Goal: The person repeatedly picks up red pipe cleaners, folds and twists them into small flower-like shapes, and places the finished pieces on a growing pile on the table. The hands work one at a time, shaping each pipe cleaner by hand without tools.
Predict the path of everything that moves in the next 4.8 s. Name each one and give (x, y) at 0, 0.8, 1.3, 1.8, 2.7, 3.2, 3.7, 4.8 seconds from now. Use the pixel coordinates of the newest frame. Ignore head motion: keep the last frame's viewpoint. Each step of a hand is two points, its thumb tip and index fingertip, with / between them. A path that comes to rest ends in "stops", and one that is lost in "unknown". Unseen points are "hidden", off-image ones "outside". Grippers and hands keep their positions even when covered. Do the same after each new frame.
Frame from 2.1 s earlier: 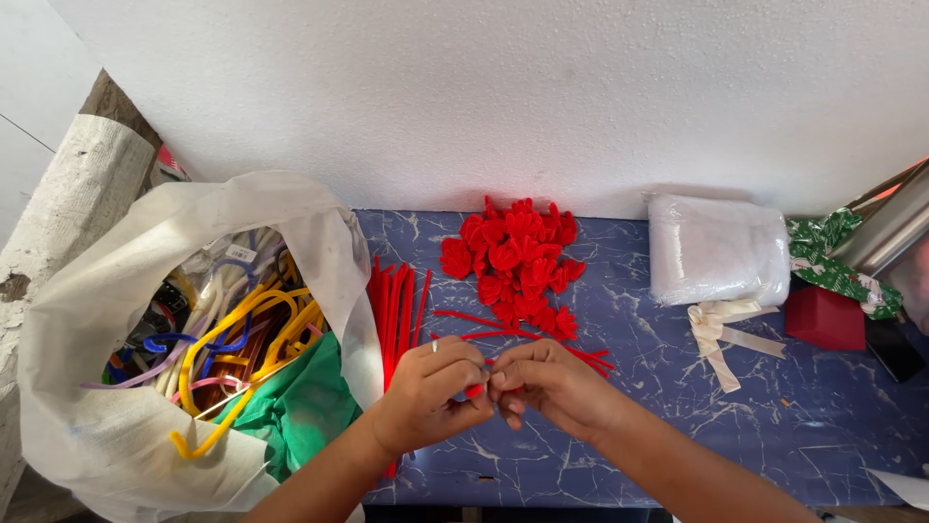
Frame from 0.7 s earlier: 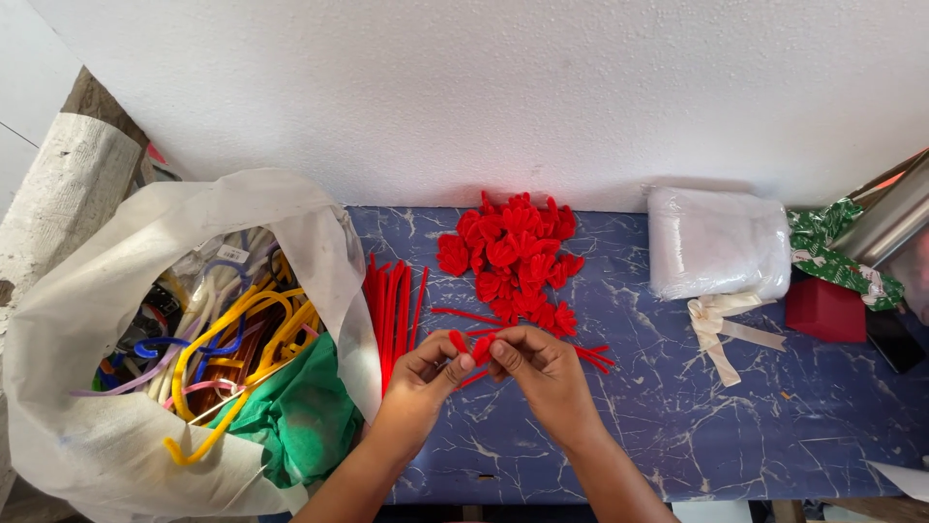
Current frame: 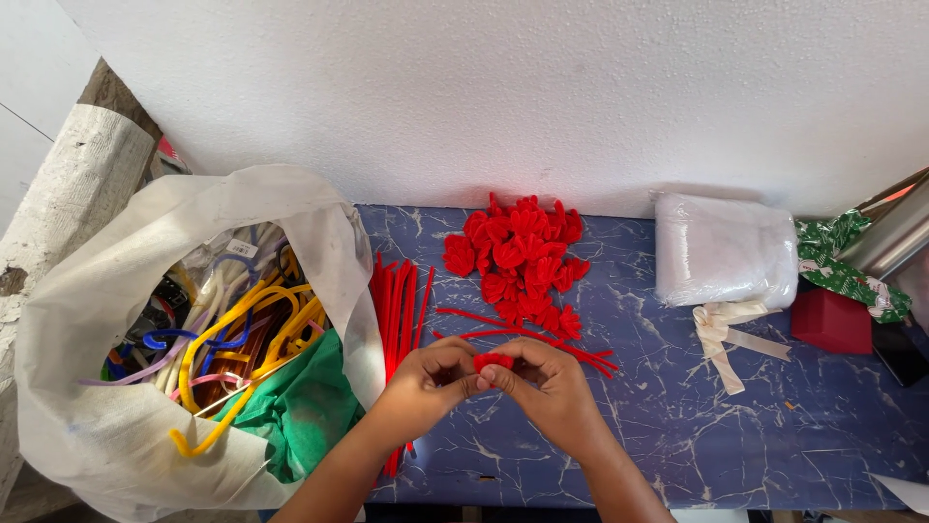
red pipe cleaner flower: (492, 362) (479, 375) (492, 377) (494, 375) (508, 358) (487, 362) (538, 257) hidden
red pipe cleaner: (496, 362) (496, 362) (496, 362) (496, 362) (496, 362) (496, 362) (488, 339) (498, 355)
left hand: (492, 377)/(472, 392) (500, 394)/(491, 395) (510, 399)/(477, 403) (504, 399)/(478, 405) (497, 362)/(489, 373) (491, 365)/(494, 360) (456, 385)/(457, 389) (423, 391)/(423, 389)
right hand: (484, 370)/(479, 368) (483, 378)/(491, 394) (496, 361)/(488, 371) (489, 381)/(488, 369) (501, 375)/(503, 345) (489, 381)/(495, 398) (539, 254)/(530, 268) (583, 348)/(579, 344)

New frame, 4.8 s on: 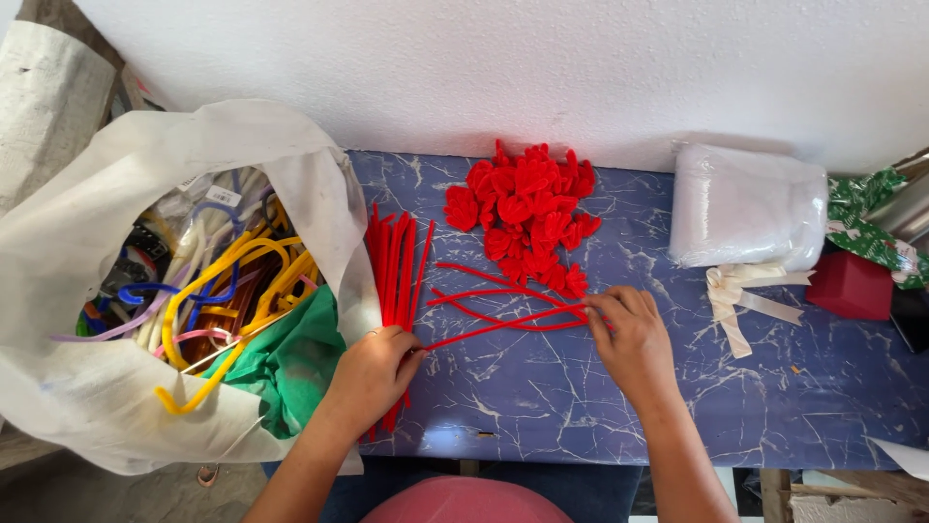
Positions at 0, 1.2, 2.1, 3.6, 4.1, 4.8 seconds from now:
red pipe cleaner: (502, 325) (508, 295) (533, 320) (506, 338) (523, 312) (518, 316)
left hand: (421, 353)/(421, 350) (485, 361)/(489, 365) (491, 369)/(491, 379) (468, 334)/(464, 335) (502, 337)/(501, 339) (506, 347)/(505, 356)
right hand: (590, 312)/(585, 308) (493, 354)/(495, 355) (487, 364)/(485, 371) (550, 378)/(543, 366) (505, 342)/(510, 333) (510, 332)/(514, 312)

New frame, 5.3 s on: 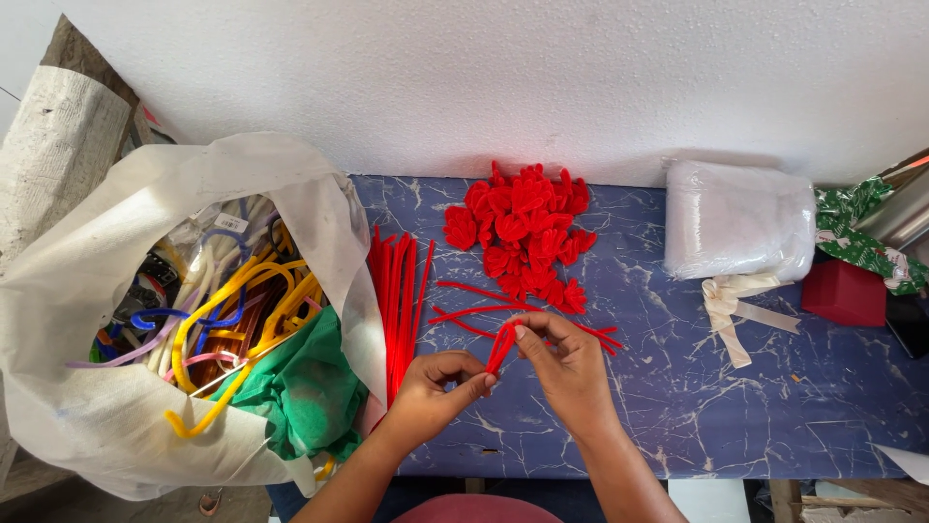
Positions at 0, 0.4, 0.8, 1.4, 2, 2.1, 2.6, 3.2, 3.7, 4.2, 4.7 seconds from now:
red pipe cleaner: (502, 346) (500, 351) (505, 352) (499, 349) (498, 355) (498, 359) (483, 332) (486, 344) (492, 345) (481, 340) (494, 360)
left hand: (495, 379)/(495, 387) (493, 383)/(496, 387) (496, 380)/(498, 388) (496, 381)/(492, 389) (491, 388)/(484, 401) (492, 387)/(486, 399) (474, 363)/(472, 373) (475, 366)/(475, 373) (486, 368)/(489, 377) (480, 361)/(488, 367) (490, 383)/(490, 396)
right hand: (518, 332)/(508, 324) (519, 330)/(508, 324) (501, 344)/(496, 342) (499, 340)/(491, 340) (512, 327)/(502, 316) (503, 334)/(497, 327) (514, 336)/(504, 331) (514, 358)/(507, 355) (507, 369)/(506, 367) (489, 356)/(493, 361) (502, 383)/(489, 365)

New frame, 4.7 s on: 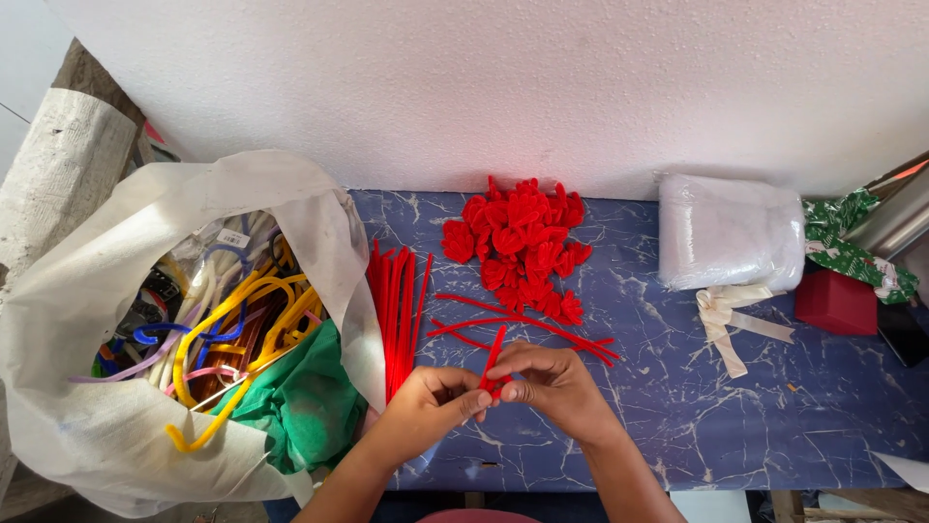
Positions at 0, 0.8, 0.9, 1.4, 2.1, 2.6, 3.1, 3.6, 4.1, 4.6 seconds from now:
red pipe cleaner: (493, 370) (510, 397) (508, 391) (499, 363) (492, 350) (492, 367) (481, 359) stops
left hand: (490, 394)/(491, 407) (502, 432)/(516, 445) (506, 423)/(508, 424) (482, 371)/(477, 370) (494, 369)/(495, 373) (496, 383)/(491, 394) (485, 358)/(488, 383) (483, 358)/(481, 364) (481, 364)/(488, 369) (486, 356)/(491, 371)
right hand: (502, 393)/(489, 375) (505, 405)/(499, 413) (507, 401)/(497, 404) (526, 359)/(522, 353) (496, 359)/(492, 360) (508, 373)/(497, 360) (504, 371)/(490, 365) (492, 371)/(498, 378) (502, 367)/(499, 366) (507, 364)/(509, 363)

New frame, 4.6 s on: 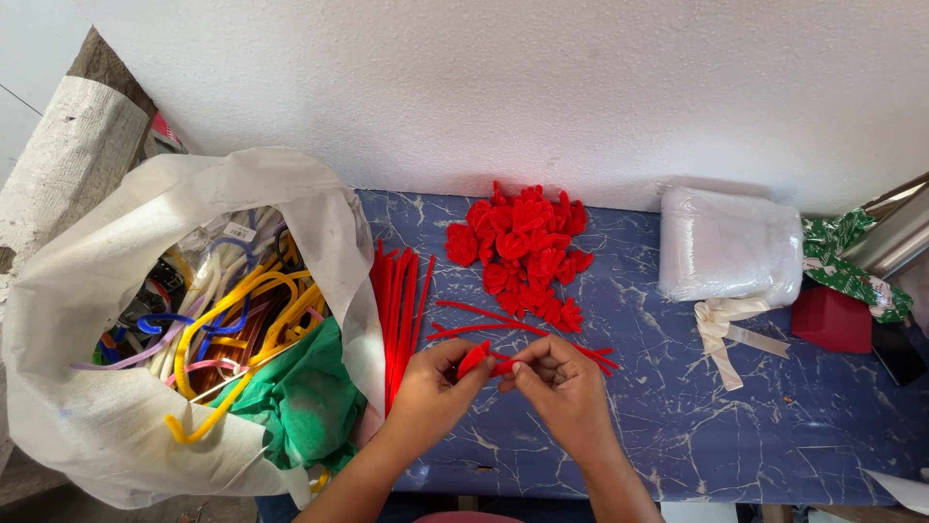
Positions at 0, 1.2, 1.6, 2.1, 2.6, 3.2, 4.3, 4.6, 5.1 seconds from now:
red pipe cleaner: (485, 360) (482, 374) (481, 373) (480, 374) (469, 373) (477, 374) (478, 377) (479, 394) (468, 348)
left hand: (493, 360)/(497, 375) (487, 386)/(467, 394) (483, 387)/(461, 390) (484, 379)/(460, 392) (477, 389)/(461, 389) (484, 397)/(450, 384) (485, 401)/(472, 397) (491, 391)/(478, 388) (481, 366)/(450, 367)
right hand: (514, 368)/(516, 368) (510, 373)/(514, 370) (492, 388)/(484, 365) (495, 377)/(491, 372) (494, 391)/(486, 369) (504, 398)/(502, 391) (510, 392)/(507, 390) (499, 392)/(511, 413) (490, 385)/(495, 403)

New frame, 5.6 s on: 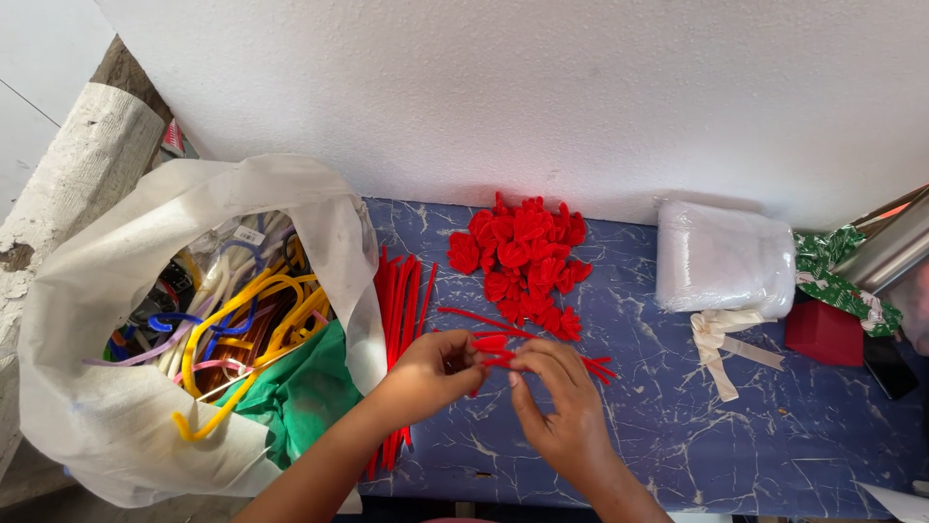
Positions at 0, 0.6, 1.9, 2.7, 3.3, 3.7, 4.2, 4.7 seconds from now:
red pipe cleaner: (491, 352) (503, 349) (506, 360) (500, 353) (493, 353) (488, 357) (508, 380) (493, 364)
left hand: (484, 373)/(474, 375) (494, 365)/(493, 364) (492, 371)/(485, 381) (486, 369)/(475, 371) (484, 361)/(479, 365) (485, 364)/(477, 370) (485, 391)/(486, 392) (480, 371)/(472, 373)
right hand: (514, 377)/(511, 367) (514, 366)/(510, 352) (503, 382)/(501, 372) (497, 368)/(493, 381) (499, 370)/(502, 355) (501, 363)/(499, 358) (503, 386)/(507, 407) (513, 374)/(507, 363)

